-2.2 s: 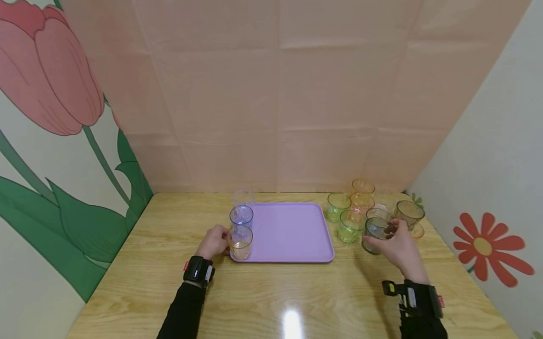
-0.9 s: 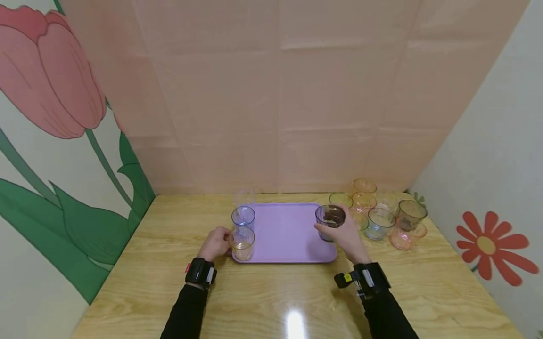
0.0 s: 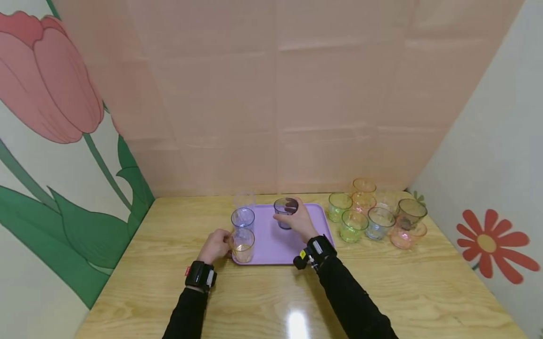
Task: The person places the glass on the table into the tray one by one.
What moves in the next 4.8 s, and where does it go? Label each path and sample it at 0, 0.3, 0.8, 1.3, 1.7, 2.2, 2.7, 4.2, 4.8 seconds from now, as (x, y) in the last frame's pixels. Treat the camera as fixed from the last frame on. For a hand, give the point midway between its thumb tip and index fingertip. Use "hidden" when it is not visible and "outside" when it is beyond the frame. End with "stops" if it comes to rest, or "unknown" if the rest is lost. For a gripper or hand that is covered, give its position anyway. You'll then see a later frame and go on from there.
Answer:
dark gray glass: (286, 213) (279, 213) (274, 209) (270, 211) (269, 210) (268, 206) stops
right hand: (294, 207) (287, 207) (284, 204) (280, 207) (280, 206) (279, 203) (281, 202) (290, 208) (293, 207)

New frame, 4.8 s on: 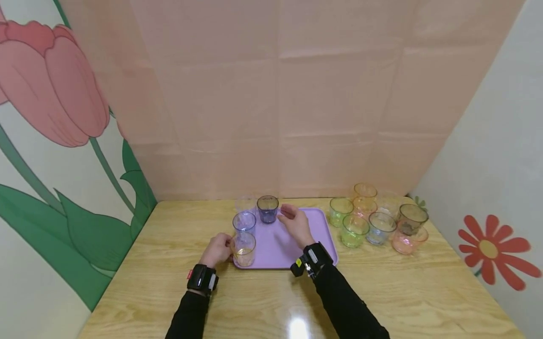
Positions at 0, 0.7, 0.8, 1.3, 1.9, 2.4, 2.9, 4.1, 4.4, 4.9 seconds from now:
light green glass: (354, 231) (354, 231) (354, 231) (354, 231) (354, 231) (354, 231) (352, 230) (348, 228) (348, 224) (333, 223)
right hand: (295, 211) (318, 207) (322, 207) (345, 209) (370, 213) (368, 216) (362, 220) (362, 221) (358, 216) (342, 215)

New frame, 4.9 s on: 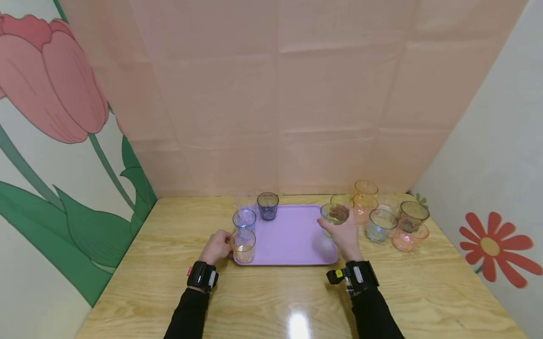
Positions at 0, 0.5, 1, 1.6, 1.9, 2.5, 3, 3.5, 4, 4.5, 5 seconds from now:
light green glass: (333, 220) (312, 219) (292, 222) (276, 222) (271, 223) stops
right hand: (342, 212) (321, 212) (301, 215) (285, 218) (281, 219) (279, 222) (280, 223) (281, 224) (295, 225) (318, 215) (354, 207)

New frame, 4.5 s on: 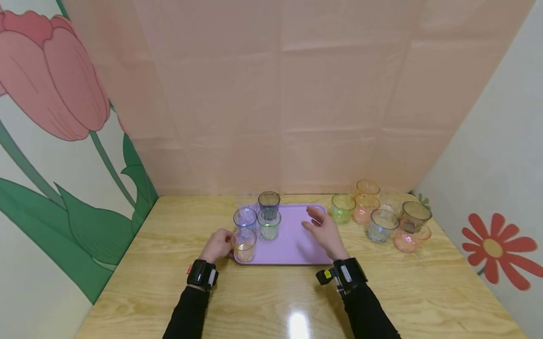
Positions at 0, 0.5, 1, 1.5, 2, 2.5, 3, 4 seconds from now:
pink glass: (412, 238) (412, 238) (412, 238) (412, 238) (412, 238) (414, 240) (416, 236) (399, 220)
right hand: (319, 215) (355, 207) (395, 207) (430, 219) (429, 227) (429, 227) (429, 223) (406, 210)

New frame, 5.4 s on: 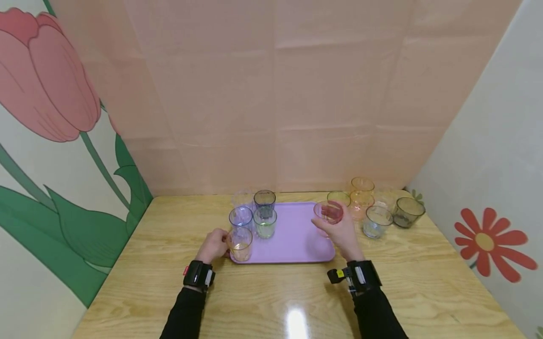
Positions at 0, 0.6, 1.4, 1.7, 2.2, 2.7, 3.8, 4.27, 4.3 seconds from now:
pink glass: (327, 218) (308, 222) (287, 234) (283, 238) (276, 241) (268, 243) stops
right hand: (335, 210) (315, 217) (295, 231) (292, 234) (286, 237) (280, 241) (279, 242) (292, 241) (293, 240)

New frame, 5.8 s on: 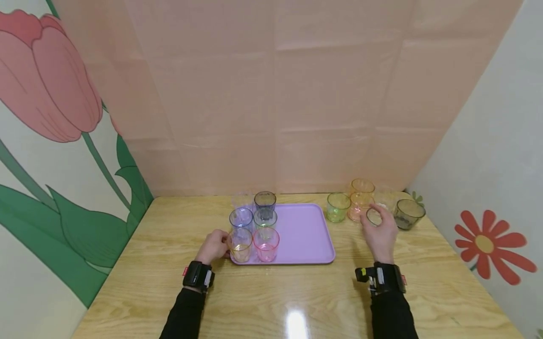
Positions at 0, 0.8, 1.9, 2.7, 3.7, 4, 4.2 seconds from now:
pale blue glass: (377, 223) (377, 223) (376, 221) (363, 219) (323, 214) (314, 213) (308, 209)
right hand: (381, 210) (394, 216) (389, 212) (371, 208) (331, 206) (321, 205) (316, 204)

